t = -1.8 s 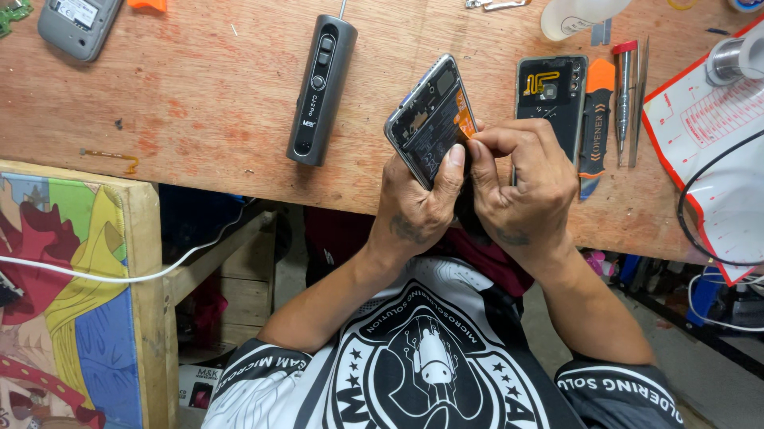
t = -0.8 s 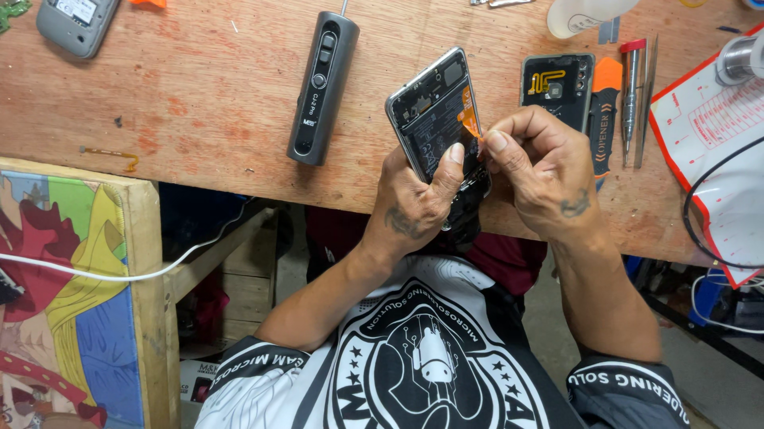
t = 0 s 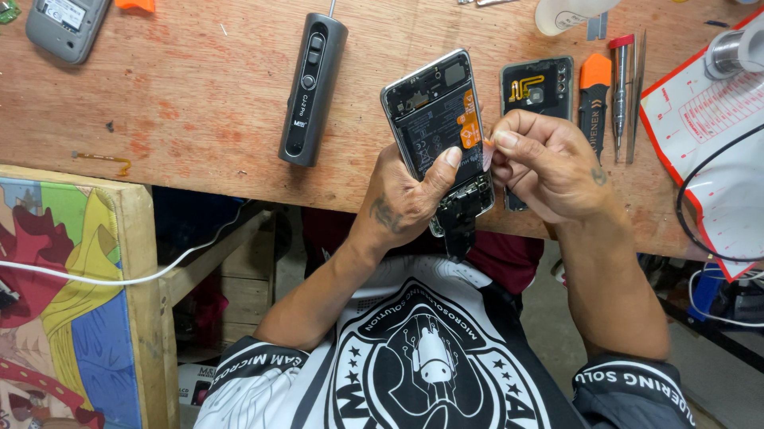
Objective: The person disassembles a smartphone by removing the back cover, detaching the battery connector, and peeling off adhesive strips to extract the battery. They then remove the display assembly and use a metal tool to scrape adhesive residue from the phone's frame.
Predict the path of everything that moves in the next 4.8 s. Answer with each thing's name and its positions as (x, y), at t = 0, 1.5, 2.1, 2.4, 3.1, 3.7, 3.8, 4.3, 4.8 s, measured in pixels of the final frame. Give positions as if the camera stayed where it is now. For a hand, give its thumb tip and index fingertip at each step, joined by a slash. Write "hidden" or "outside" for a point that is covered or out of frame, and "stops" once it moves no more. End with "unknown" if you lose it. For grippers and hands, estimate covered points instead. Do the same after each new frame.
left hand: (459, 152)/(475, 140) (437, 161)/(470, 129) (452, 180)/(466, 146) (444, 163)/(466, 137) (456, 178)/(464, 139) (439, 154)/(468, 139) (437, 153)/(468, 140) (436, 169)/(456, 137) (429, 145)/(462, 137)
right hand: (507, 136)/(501, 146) (484, 145)/(514, 112) (465, 122)/(500, 106) (483, 115)/(519, 76) (464, 121)/(478, 125) (475, 122)/(477, 124) (473, 120)/(476, 117) (456, 128)/(471, 120) (466, 119)/(477, 127)

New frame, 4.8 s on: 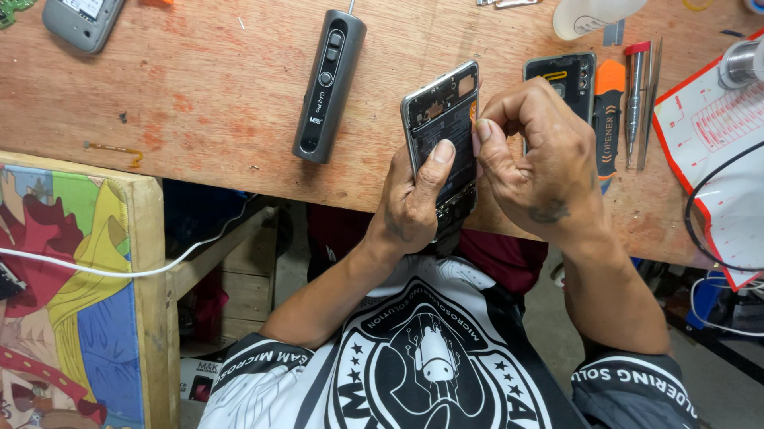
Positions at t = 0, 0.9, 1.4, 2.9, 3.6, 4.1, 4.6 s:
opened smartphone frame: (443, 145) (440, 152) (444, 148) (431, 151) (449, 172) (437, 161) (444, 172)
black phone battery with orange tab: (446, 148) (442, 154) (448, 153) (435, 154) (452, 176) (441, 166) (451, 179)
left hand: (444, 146)/(476, 139) (432, 145)/(474, 123) (447, 152)/(477, 132) (430, 154)/(457, 95) (436, 172)/(480, 103) (420, 175)/(463, 88) (425, 189)/(488, 109)
right hand: (482, 121)/(493, 130) (497, 122)/(495, 128) (471, 129)/(490, 116) (522, 109)/(513, 100) (495, 140)/(494, 122) (479, 174)/(488, 156) (506, 158)/(501, 149)

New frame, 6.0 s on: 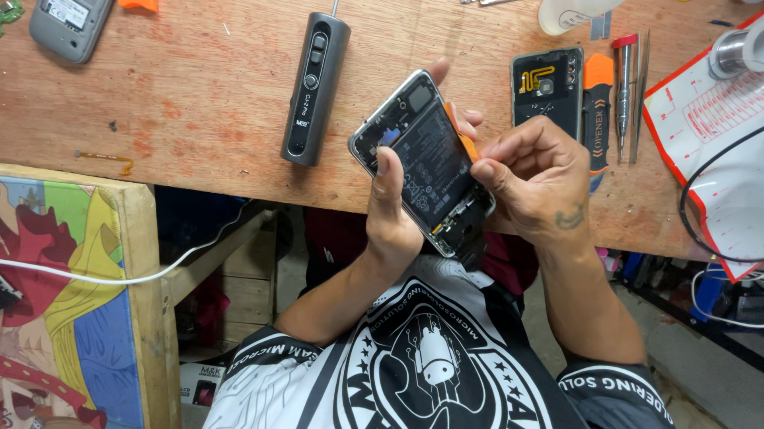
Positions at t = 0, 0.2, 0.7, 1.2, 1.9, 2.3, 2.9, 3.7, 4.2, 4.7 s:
opened smartphone frame: (423, 162) (425, 160) (440, 161) (422, 149) (440, 147) (439, 145) (441, 148) stops
black phone battery with orange tab: (426, 164) (429, 164) (444, 169) (446, 162) (475, 177) (475, 178) (477, 186) (485, 187) stops
left hand: (380, 156)/(434, 81) (392, 157)/(440, 79) (445, 149)/(473, 102) (424, 134)/(462, 116) (401, 126)/(472, 110) (403, 131)/(472, 108) (404, 136)/(478, 113) (416, 146)/(479, 119) (417, 146)/(479, 119) (414, 151)/(483, 122)
right hand: (481, 167)/(499, 150) (471, 190)/(500, 154) (474, 171)/(510, 167) (484, 170)/(516, 179) (479, 178)/(523, 112) (478, 175)/(529, 114) (470, 180)/(491, 139) (467, 151)/(465, 153) (473, 146)/(470, 156) (476, 150)/(477, 166)

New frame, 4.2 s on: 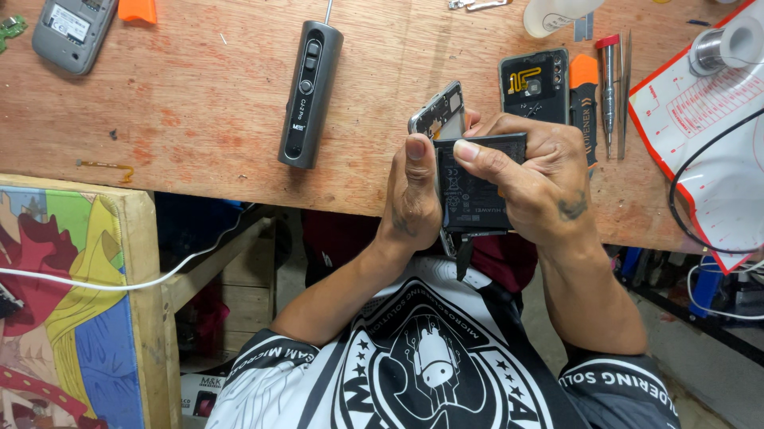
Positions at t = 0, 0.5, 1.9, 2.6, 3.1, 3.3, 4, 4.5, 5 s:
opened smartphone frame: (438, 149) (437, 151) (461, 166) (469, 167) (467, 168) (467, 167) (449, 146) (459, 134) (460, 131)
black phone battery with orange tab: (480, 184) (483, 185) (497, 204) (505, 208) (506, 210) (506, 208) (489, 180) (483, 155) (485, 150)
left hand: (410, 145)/(470, 120) (407, 151)/(474, 122) (440, 158)/(480, 151) (455, 169)/(491, 137) (457, 177)/(486, 133) (456, 181)/(489, 134) (419, 135)/(473, 119) (460, 149)/(448, 100) (455, 142)/(448, 103)
right hand: (464, 145)/(462, 155) (468, 149)/(469, 165) (485, 159)/(478, 145) (481, 170)/(491, 170) (485, 166)/(492, 173) (484, 165)/(492, 169) (475, 170)/(483, 152) (473, 135)/(487, 127) (471, 131)/(495, 123)

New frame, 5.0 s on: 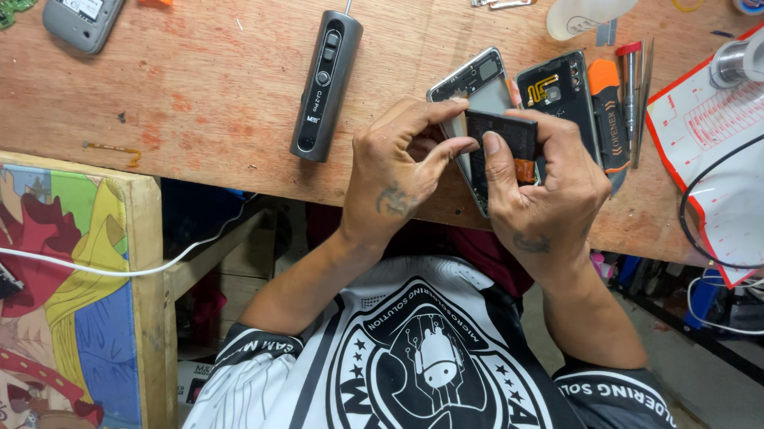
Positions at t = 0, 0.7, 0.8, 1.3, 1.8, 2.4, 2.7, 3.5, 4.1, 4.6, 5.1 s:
opened smartphone frame: (477, 129) (477, 129) (477, 129) (477, 129) (477, 129) (492, 129) (481, 138) (494, 150) (497, 148) (493, 149) (481, 146)
black phone battery with orange tab: (503, 153) (500, 153) (502, 152) (504, 145) (504, 149) (509, 153) (504, 158) (513, 169) (520, 158) (514, 159) (502, 156)
left hand: (472, 143)/(468, 103) (462, 125)/(462, 116) (458, 125)/(461, 115) (441, 131)/(462, 123) (446, 128)/(465, 120) (466, 147)/(477, 99) (469, 149)/(464, 112) (476, 139)/(479, 123) (459, 150)/(487, 129) (433, 157)/(473, 140) (433, 143)/(455, 135)
right hand: (490, 133)/(515, 126) (491, 127)/(513, 120) (493, 125)/(515, 121) (494, 118)/(512, 117) (500, 120)/(516, 126) (503, 130)/(522, 126) (503, 130)/(521, 128) (531, 129)/(533, 118) (536, 124)/(543, 110) (533, 123)/(538, 108) (525, 125)/(527, 107)

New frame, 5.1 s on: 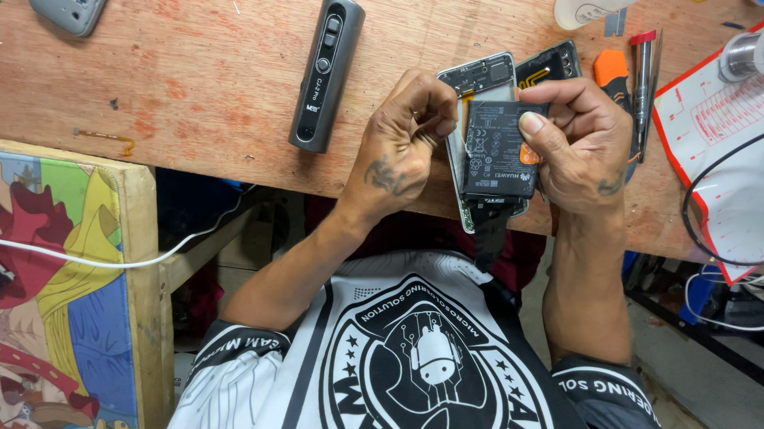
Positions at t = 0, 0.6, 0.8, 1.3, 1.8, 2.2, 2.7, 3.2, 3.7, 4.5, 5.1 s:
opened smartphone frame: (482, 138) (485, 147) (486, 146) (488, 146) (483, 137) (486, 136) (487, 127) (490, 128) (491, 128) (487, 131) (492, 155)
black phone battery with orange tab: (504, 149) (503, 151) (499, 153) (498, 149) (500, 140) (504, 139) (521, 132) (532, 129) (541, 134) (591, 131) (434, 42)
left hand: (433, 136)/(456, 127) (461, 147)/(499, 102) (454, 143)/(483, 109) (456, 137)/(461, 134) (452, 136)/(471, 134) (445, 142)/(472, 132) (434, 137)/(472, 119) (426, 144)/(469, 123) (428, 140)/(475, 117) (448, 152)/(470, 130) (439, 185)/(466, 173)
right hand: (528, 117)/(530, 99) (517, 118)/(525, 98) (510, 127)/(519, 102) (511, 119)/(516, 88) (511, 105)/(521, 72) (518, 106)/(528, 72) (551, 105)/(565, 84) (567, 101)/(577, 72) (576, 110)/(587, 83) (627, 93)/(644, 59) outside

